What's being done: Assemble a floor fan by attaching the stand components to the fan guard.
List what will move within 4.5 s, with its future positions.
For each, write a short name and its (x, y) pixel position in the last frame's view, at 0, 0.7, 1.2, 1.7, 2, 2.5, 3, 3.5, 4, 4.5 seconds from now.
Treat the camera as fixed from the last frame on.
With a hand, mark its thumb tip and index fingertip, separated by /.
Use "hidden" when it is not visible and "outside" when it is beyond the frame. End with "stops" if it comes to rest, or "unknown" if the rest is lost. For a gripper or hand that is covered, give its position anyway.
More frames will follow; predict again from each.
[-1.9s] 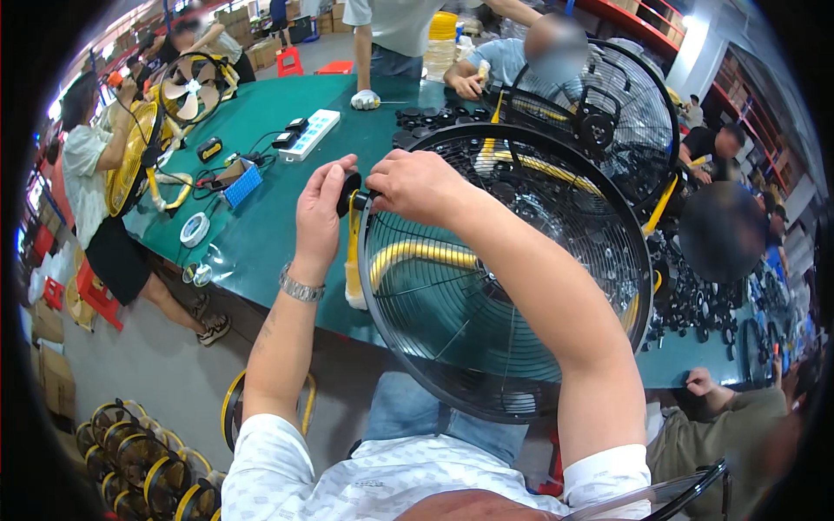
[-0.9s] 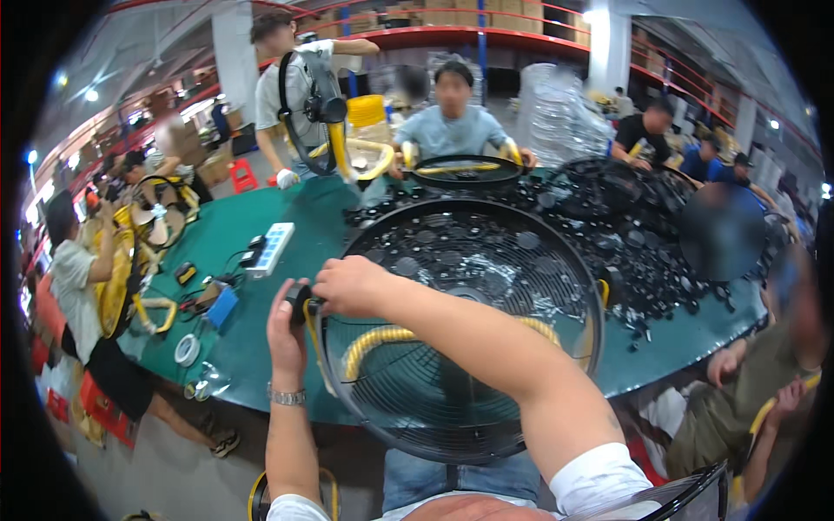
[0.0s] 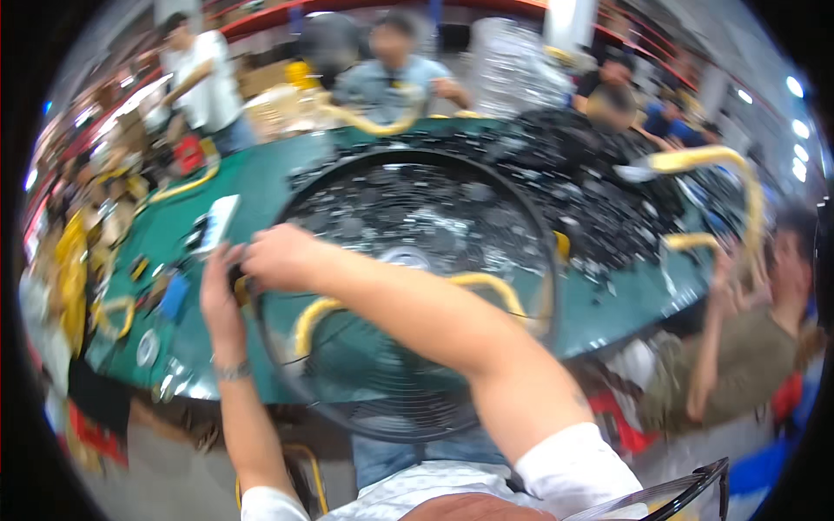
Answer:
black fan guard with yellow stand: (407, 293) (403, 305) (407, 292) (402, 312) (417, 313) (410, 307) (477, 258) (501, 244) (499, 216) (499, 217)
red plastic stool: hidden hidden hidden hidden hidden hidden (319, 403) (316, 406) (313, 409) (305, 414)
left hand: (212, 272)/(227, 252) (231, 248)/(233, 260) (214, 258)/(225, 246) (225, 287)/(232, 262) (226, 250)/(225, 246) (227, 284)/(231, 263) (281, 413)/(290, 408) (333, 365)/(344, 362) (300, 410)/(314, 403) (310, 410)/(303, 426)
right hand: (264, 291)/(265, 273) (347, 247)/(342, 218) (575, 244)/(568, 218) (557, 206)/(551, 227) (582, 225)/(571, 212) (570, 205)/(562, 214) (576, 193)/(563, 208) (583, 197)/(573, 210) (590, 190)/(579, 200) (597, 178)/(583, 186)

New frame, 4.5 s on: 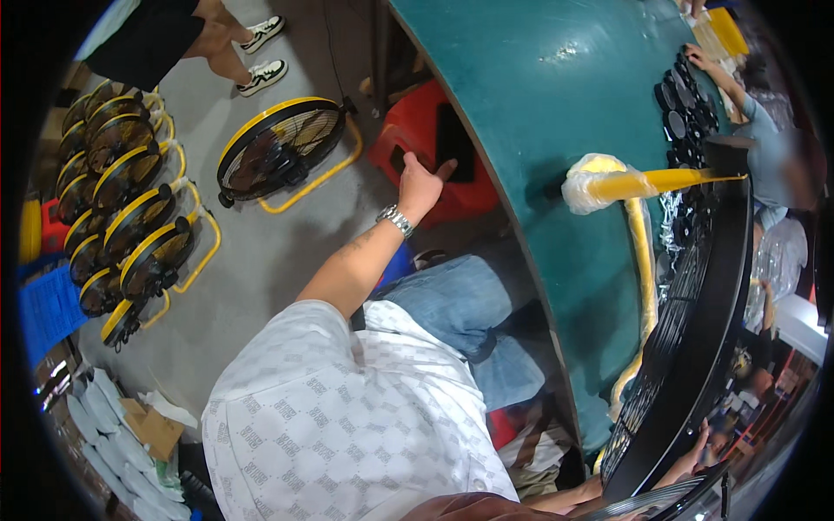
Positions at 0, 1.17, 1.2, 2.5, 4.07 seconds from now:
black fan guard with yellow stand: (691, 332) (674, 330) (674, 331) (643, 312) (675, 364)
red plastic stool: (433, 154) (437, 156) (436, 156) hidden (577, 250)
left hand: (447, 163)/(414, 156) (454, 163)/(426, 120) (448, 169)/(419, 126) (426, 138)/(420, 130) (727, 129)/(734, 123)
right hand: (711, 435)/(707, 418) (706, 437)/(701, 422) (706, 437)/(701, 422) (703, 421)/(696, 410) (705, 420)/(690, 415)

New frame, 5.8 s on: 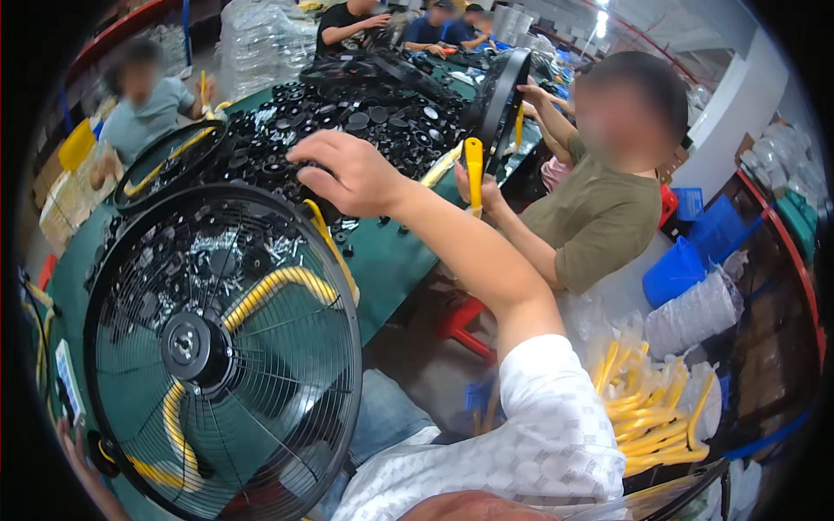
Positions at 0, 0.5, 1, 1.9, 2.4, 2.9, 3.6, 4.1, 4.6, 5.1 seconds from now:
black fan guard with yellow stand: hidden (215, 354) (221, 353) (206, 361) (220, 352) (194, 342) (206, 328) (217, 331) (225, 332) (194, 368)
black stand knob: hidden (101, 450) (99, 454) (110, 457) (109, 455) (109, 449) (127, 420) (124, 410) (122, 414) (117, 440)
black stand knob: (319, 206) (319, 206) (322, 205) (317, 209) (323, 206) (326, 204) (322, 197) (325, 187) (331, 182) (328, 192)
right hand: (299, 175)/(300, 162) (278, 187)/(294, 195) (280, 196)/(296, 214) (309, 201)/(301, 191) (294, 162)/(295, 154) (281, 176)/(289, 171) (322, 180)/(307, 174) (314, 161)/(303, 151) (307, 148)/(302, 143) (299, 163)/(298, 169)

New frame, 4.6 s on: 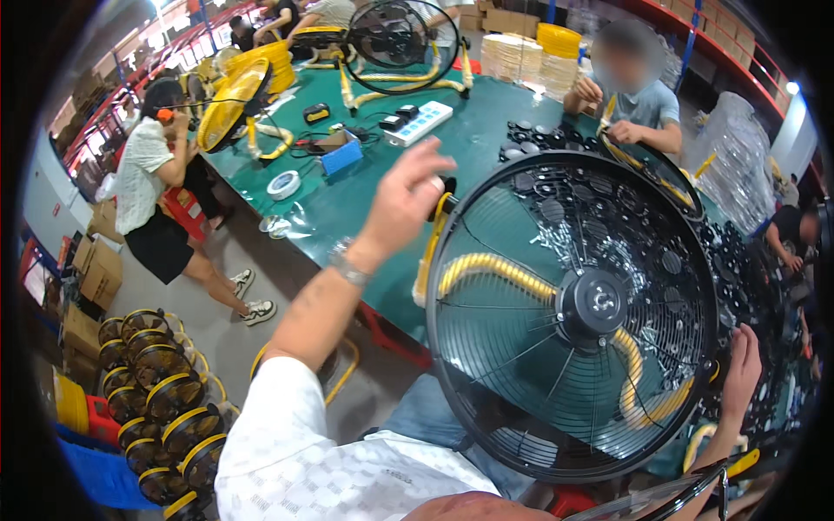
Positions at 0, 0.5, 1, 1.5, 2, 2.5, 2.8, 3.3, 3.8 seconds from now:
black fan guard with yellow stand: (577, 313) (582, 316) (597, 320) (581, 333) (598, 311) stops
black stand knob: (440, 198) (438, 197) (435, 184) (417, 173) (409, 181) (413, 189) (424, 183) (424, 180) (430, 184)
black stand knob: (723, 369) (718, 371) (715, 374) (713, 374) (710, 381) (714, 377) (708, 371) (706, 375) (707, 378)
left hand: (428, 170)/(439, 151) (433, 179)/(447, 161) (422, 176)/(443, 165) (428, 165)/(432, 166) (418, 164)/(427, 155) (435, 168)/(430, 170) (415, 169)/(432, 158) stops
right hand: (744, 336)/(742, 324) (734, 337)/(725, 333) (722, 334)/(713, 343) (720, 335)/(712, 345) (725, 360)/(723, 350) (723, 363)/(725, 347) (720, 336)/(712, 342) (709, 339)/(702, 355) (711, 344)/(702, 349)

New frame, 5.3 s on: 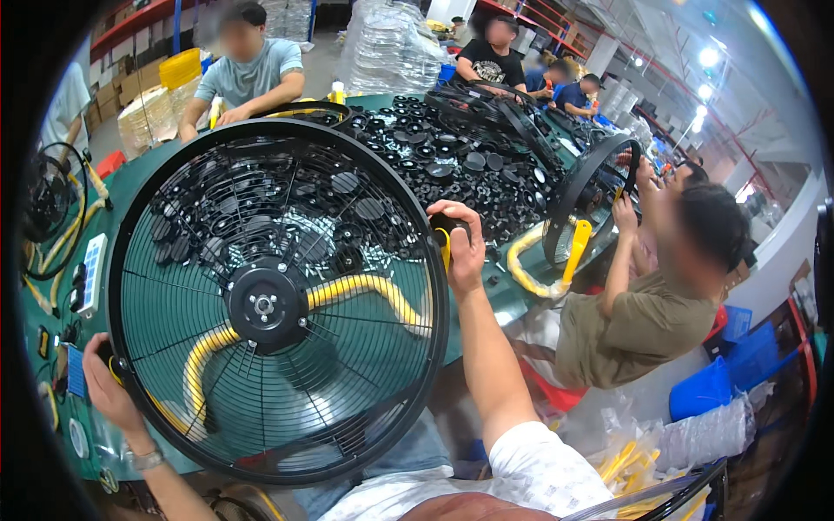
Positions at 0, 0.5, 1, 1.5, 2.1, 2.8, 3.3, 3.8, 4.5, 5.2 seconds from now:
black fan guard with yellow stand: (274, 302) (274, 303) (270, 302) (257, 310) (253, 314) (276, 293) (252, 314) (256, 309) (253, 310) (273, 301)
left hand: (92, 357)/(94, 333) (99, 338)/(107, 332) (111, 338)/(119, 339) (101, 330)/(112, 339) (98, 361)/(102, 337) (92, 335)/(98, 321) (86, 323)/(97, 312) (98, 335)/(111, 329) (109, 334)/(108, 327) (93, 351)/(97, 326)
right hand: (453, 230)/(446, 212) (449, 226)/(445, 215) (445, 226)/(443, 215) (458, 220)/(448, 204) (462, 223)/(451, 207) (467, 226)/(454, 205) (468, 230)/(454, 207) (450, 201)/(439, 205) (441, 215)/(428, 208) (428, 211)/(424, 222)

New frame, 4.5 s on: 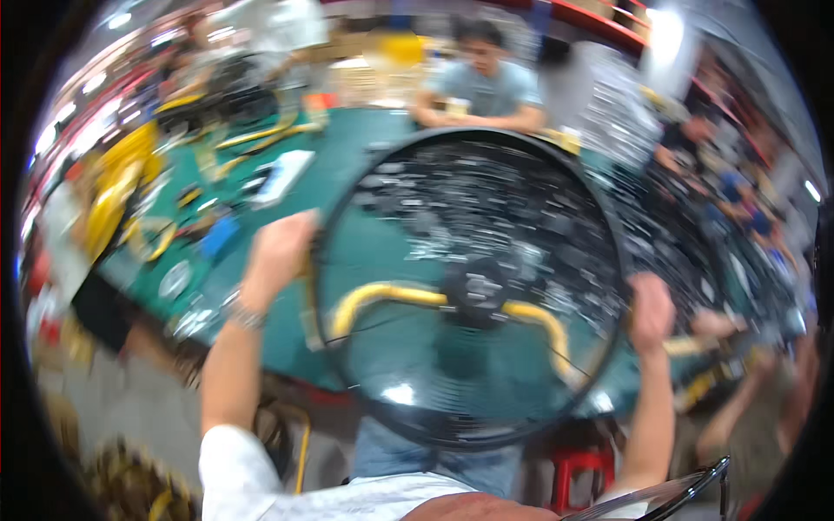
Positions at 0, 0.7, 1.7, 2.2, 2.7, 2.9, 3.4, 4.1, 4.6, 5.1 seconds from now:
black fan guard with yellow stand: (472, 289) (488, 291) (494, 290) (489, 289) (491, 289) (495, 292) (494, 290) (482, 286) (480, 286) (474, 289)
black stand knob: (310, 247) (295, 240) (293, 240) (291, 242) (292, 242) (294, 240) (293, 240) (298, 244) (303, 246) (305, 241)
left hand: (309, 231)/(307, 226) (278, 233)/(294, 218) (279, 231)/(296, 219) (287, 226)/(295, 225) (289, 221)/(300, 228) (272, 224)/(291, 215) (275, 233)/(293, 221) (285, 237)/(301, 222) (308, 222)/(310, 232) (309, 208)/(307, 233)
right hand: (640, 291)/(633, 280) (631, 283)/(621, 290) (642, 302)/(638, 282) (645, 307)/(641, 285) (645, 315)/(642, 286) (641, 310)/(641, 287) (645, 314)/(643, 287) (644, 288)/(631, 293) (642, 290)/(631, 294) (647, 304)/(639, 289)

